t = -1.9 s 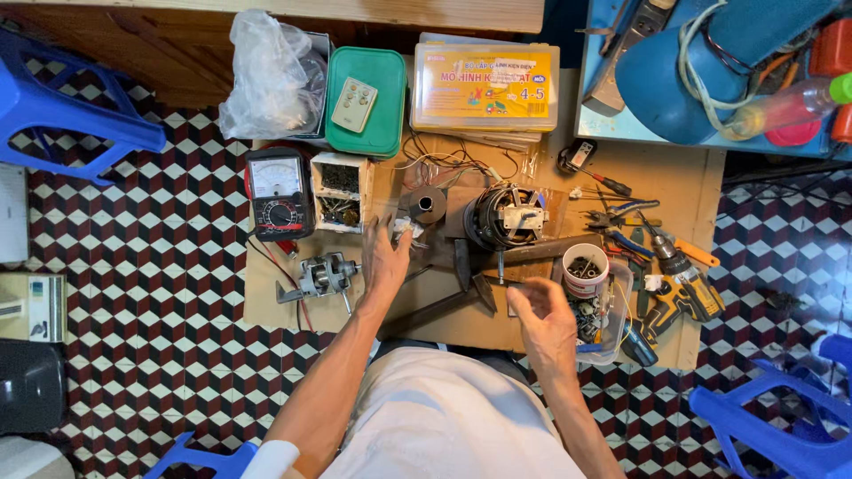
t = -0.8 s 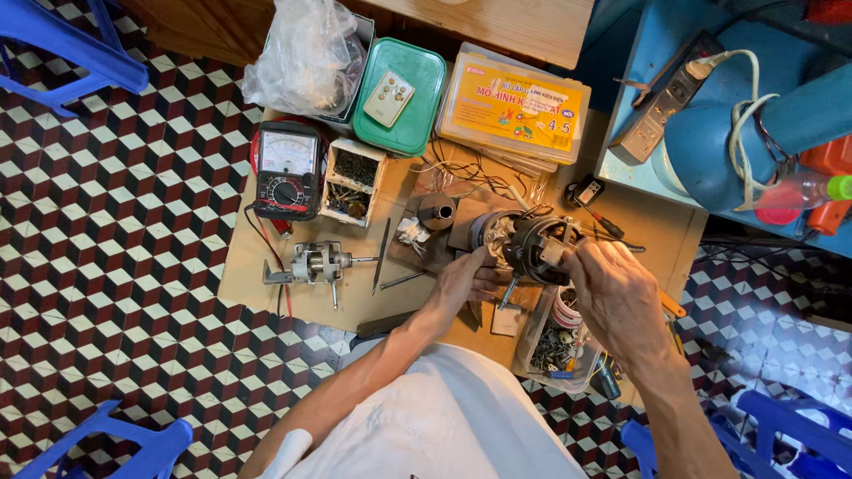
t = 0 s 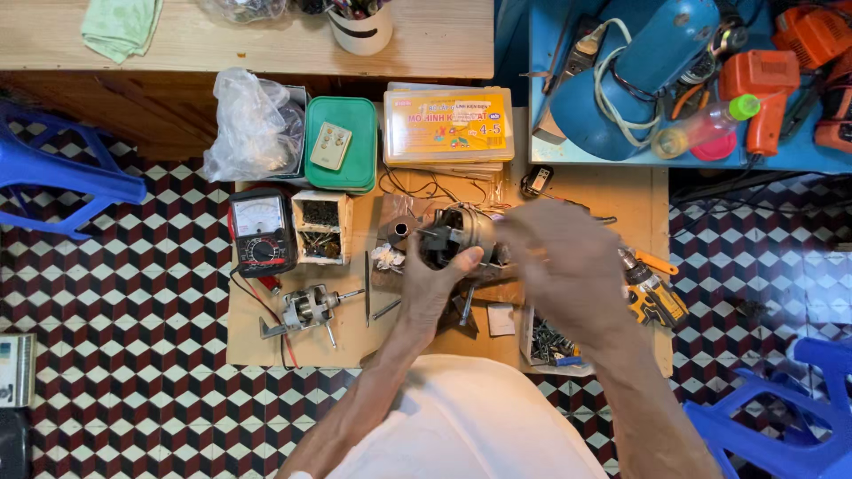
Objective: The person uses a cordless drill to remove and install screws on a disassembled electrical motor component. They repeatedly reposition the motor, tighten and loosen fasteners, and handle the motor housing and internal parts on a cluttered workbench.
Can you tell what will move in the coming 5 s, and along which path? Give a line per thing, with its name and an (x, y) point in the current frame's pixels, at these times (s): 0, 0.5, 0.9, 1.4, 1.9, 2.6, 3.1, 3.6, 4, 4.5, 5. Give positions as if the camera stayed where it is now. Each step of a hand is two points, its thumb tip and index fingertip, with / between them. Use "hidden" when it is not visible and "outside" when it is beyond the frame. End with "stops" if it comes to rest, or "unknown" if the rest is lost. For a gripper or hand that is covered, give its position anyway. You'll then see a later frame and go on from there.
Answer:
electric fan motor with long shaft: (457, 237) (461, 241) (452, 256) (434, 263) (396, 264) (407, 258) (430, 257) (433, 254) (441, 252) stops
hammer with dark wooden handle: (450, 314) (450, 314) (450, 314) (450, 314) (421, 329) (525, 312) (547, 296) (549, 297) (541, 312) (541, 307) (555, 295)
left hand: (476, 258)/(440, 224) (435, 242)/(453, 239) (445, 253)/(443, 242) (436, 276)/(423, 241) (381, 254)/(388, 250) (403, 254)/(403, 246) (424, 250)/(429, 249) (438, 249)/(434, 243) (447, 250)/(428, 230) (460, 253)/(426, 226) (457, 252)/(427, 226)
right hand: (506, 239)/(518, 234) (549, 262)/(533, 275) (532, 272)/(519, 290) (519, 279)/(508, 304) (453, 325)/(452, 338) (513, 297)/(518, 299) (528, 286)/(532, 287) (529, 286)/(536, 288) (522, 306)/(531, 309) (528, 309)/(531, 305) (539, 286)/(545, 274)

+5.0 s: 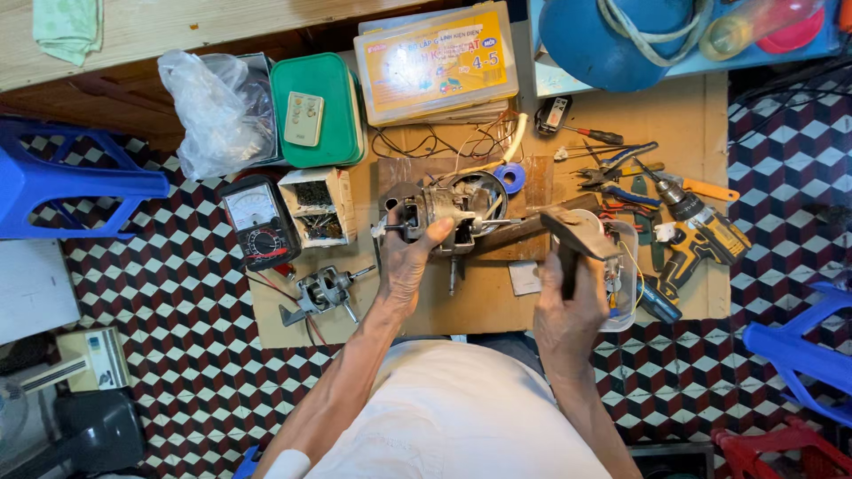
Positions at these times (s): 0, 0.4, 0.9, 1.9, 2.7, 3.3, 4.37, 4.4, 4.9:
electric fan motor with long shaft: (435, 220) (413, 227) (421, 252) (435, 252) (433, 237) (431, 230) (418, 234) (419, 234) (406, 250)
hammer with dark wooden handle: (570, 266) (519, 283) (500, 298) stops
blue-handled pliers: (611, 174) (611, 174) (611, 174) (611, 174) (630, 172) (593, 269) (576, 241) (568, 244) (505, 231)
left hand: (449, 228)/(418, 198) (402, 221)/(411, 223) (403, 245)/(417, 240) (424, 251)/(432, 241) (405, 232)/(425, 223) (444, 235)/(420, 213) (411, 236)/(409, 218) (408, 235)/(412, 220) (391, 252)/(409, 240)
right hand: (551, 256)/(558, 239) (514, 295)/(516, 269) (524, 245)/(514, 243) (607, 217)/(608, 213) (628, 178)/(639, 135) (569, 262)/(562, 236) (548, 266)/(553, 278) (544, 267)/(548, 283) (519, 238)/(509, 242)

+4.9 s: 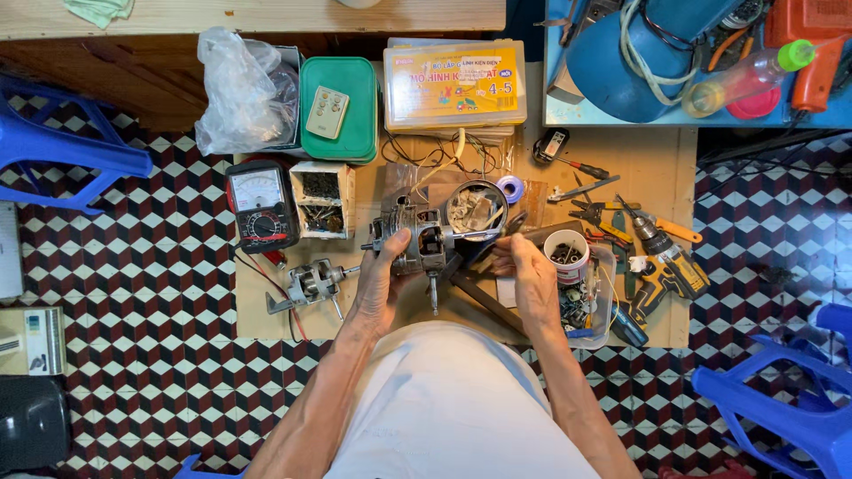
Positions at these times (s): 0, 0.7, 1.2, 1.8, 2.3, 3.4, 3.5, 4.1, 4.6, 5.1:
electric fan motor with long shaft: (413, 239) (429, 237) (419, 236) (474, 256) (452, 256) (357, 192) (368, 191) (399, 187) (438, 189) (455, 207)
yellow and black cordless drill: (670, 265) (670, 265) (670, 265) (670, 265) (670, 265) (670, 265) (670, 265) (685, 258) (777, 298) (648, 232)
left hand: (401, 237)/(414, 232) (426, 242)/(417, 217) (442, 258)/(405, 210) (430, 329)/(404, 261) (420, 255)/(419, 220) (340, 185)/(387, 172) (335, 178)/(389, 170) (360, 169)/(404, 171) (408, 164)/(436, 174) (432, 189)/(445, 199)
right hand: (514, 244)/(503, 250) (517, 238)/(508, 249) (501, 238)/(469, 245) (527, 231)/(475, 215) (473, 182)/(427, 211) (631, 323)/(622, 323) (655, 316)/(655, 323) (635, 284)/(646, 284) (708, 348)/(697, 326) (607, 275)/(616, 255)

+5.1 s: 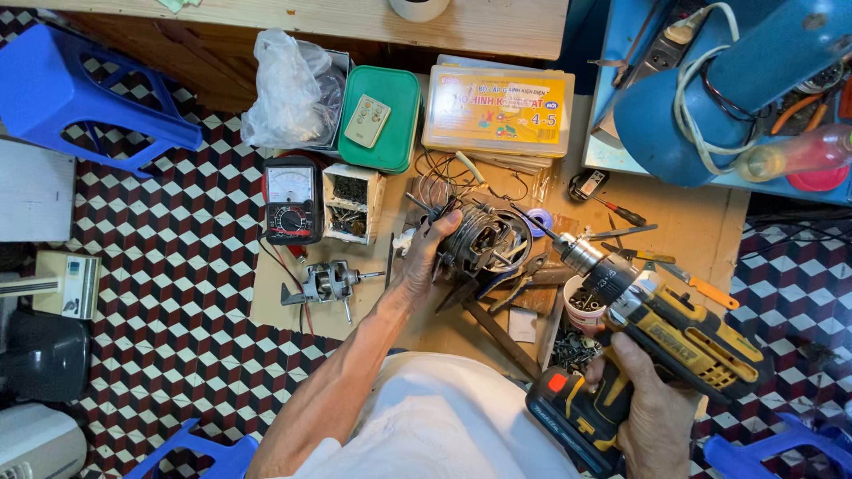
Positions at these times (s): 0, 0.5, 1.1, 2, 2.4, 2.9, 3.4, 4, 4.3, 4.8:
electric fan motor with long shaft: (475, 236) (475, 236) (478, 239) (487, 232) (486, 228) (498, 220) stops
yellow and black cordless drill: (659, 333) (638, 322) (640, 315) (664, 319) (688, 327) (645, 343) (637, 338) (630, 338) stops
left hand: (455, 215)/(467, 225) (456, 218)/(466, 216) (464, 229)/(469, 216) (483, 226)/(477, 203) (478, 214)/(484, 213) (483, 197)/(489, 215) (482, 199)/(485, 218) (480, 202)/(484, 222) (480, 201)/(485, 224) (481, 202)/(484, 214)
right hand: (620, 334)/(632, 314) (606, 332)/(613, 312) (633, 336)/(619, 318) (637, 343)/(618, 325) (658, 351)/(644, 323) (617, 369)/(611, 340) (612, 366)/(603, 339) (609, 364)/(601, 336) (604, 366)/(592, 342) (610, 363)/(600, 344)

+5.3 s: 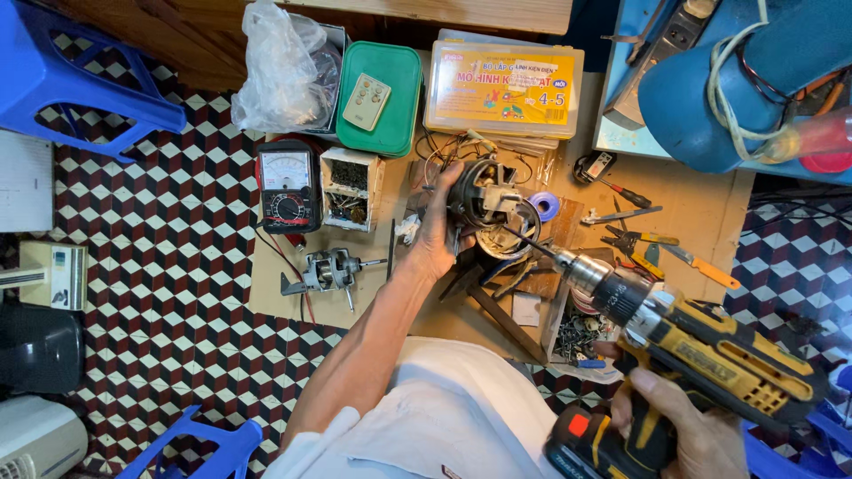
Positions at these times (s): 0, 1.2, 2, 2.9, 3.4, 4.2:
electric fan motor with long shaft: (479, 194) (475, 191) (473, 191) (470, 196) (446, 183) (457, 181)
yellow and black cordless drill: (698, 354) (660, 328) (658, 322) (663, 321) (655, 311) (667, 312)
left hand: (456, 164)/(481, 188) (440, 161)/(491, 174) (440, 162)/(488, 175) (435, 169)/(473, 162) (401, 167)/(447, 153) (427, 171)/(463, 159)
right hand: (634, 366)/(634, 331) (615, 345)/(614, 321) (610, 343)/(609, 322) (610, 339)/(603, 320) (606, 335)/(593, 320) (621, 334)/(612, 311)

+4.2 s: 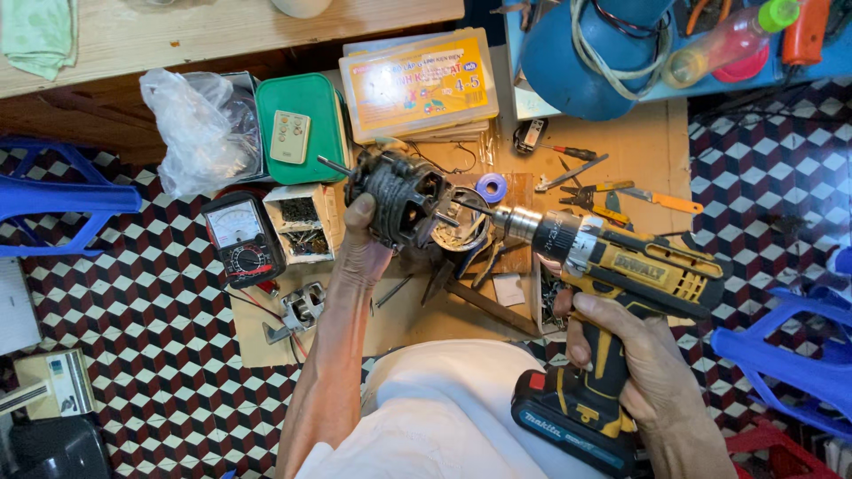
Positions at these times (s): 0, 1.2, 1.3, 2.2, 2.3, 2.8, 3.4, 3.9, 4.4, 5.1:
electric fan motor with long shaft: (398, 197) (436, 225) (443, 224) (475, 232) (472, 223) (461, 227) (454, 242) (452, 234) (446, 240) (445, 241)
yellow and black cordless drill: (622, 269) (679, 306) (715, 322) (657, 301) (651, 289) (655, 293) (672, 323) (673, 352) (607, 352) (579, 333)
left hand: (363, 196)/(400, 173) (418, 213)/(428, 203) (409, 200)/(443, 201) (448, 199)/(495, 231) (443, 194)/(493, 221) (423, 197)/(474, 242) (449, 197)/(453, 252) (434, 197)/(399, 199) (434, 271)/(437, 204) (445, 275)/(427, 200)
right hand: (584, 302)/(574, 281) (643, 335)/(633, 315) (673, 339)/(658, 321) (614, 320)/(618, 303) (607, 316)/(608, 299) (611, 317)/(615, 300) (625, 348)/(633, 320) (620, 372)/(635, 332) (575, 382)/(581, 357) (548, 368)/(553, 353)

